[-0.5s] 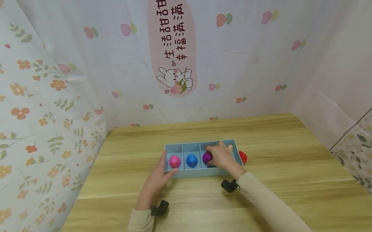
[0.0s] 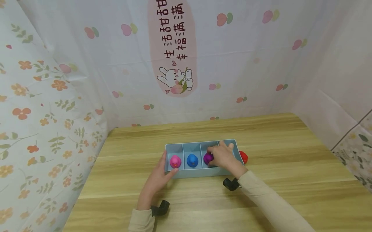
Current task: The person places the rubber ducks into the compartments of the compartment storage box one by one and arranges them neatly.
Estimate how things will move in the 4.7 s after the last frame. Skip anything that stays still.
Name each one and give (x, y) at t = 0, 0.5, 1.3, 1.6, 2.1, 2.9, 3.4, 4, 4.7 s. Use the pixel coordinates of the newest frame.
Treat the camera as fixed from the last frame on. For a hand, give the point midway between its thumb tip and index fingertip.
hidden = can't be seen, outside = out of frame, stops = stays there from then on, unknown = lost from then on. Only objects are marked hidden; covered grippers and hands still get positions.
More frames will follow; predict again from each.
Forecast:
red rubber duck: (243, 157) (243, 157) (243, 157) (243, 157) (243, 156) (244, 152) (245, 145) (234, 147) (228, 155)
right hand: (209, 161) (216, 153) (240, 149) (244, 152) (244, 158) (246, 154) (247, 147) (237, 149) (229, 159)

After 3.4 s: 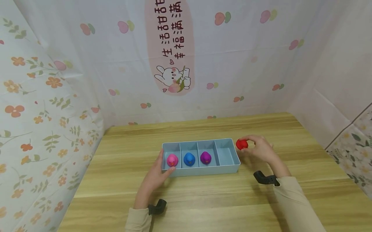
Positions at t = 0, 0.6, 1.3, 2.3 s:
red rubber duck: (242, 144) (231, 146) (225, 154) (224, 156)
right hand: (244, 146) (234, 148) (226, 158) (226, 159)

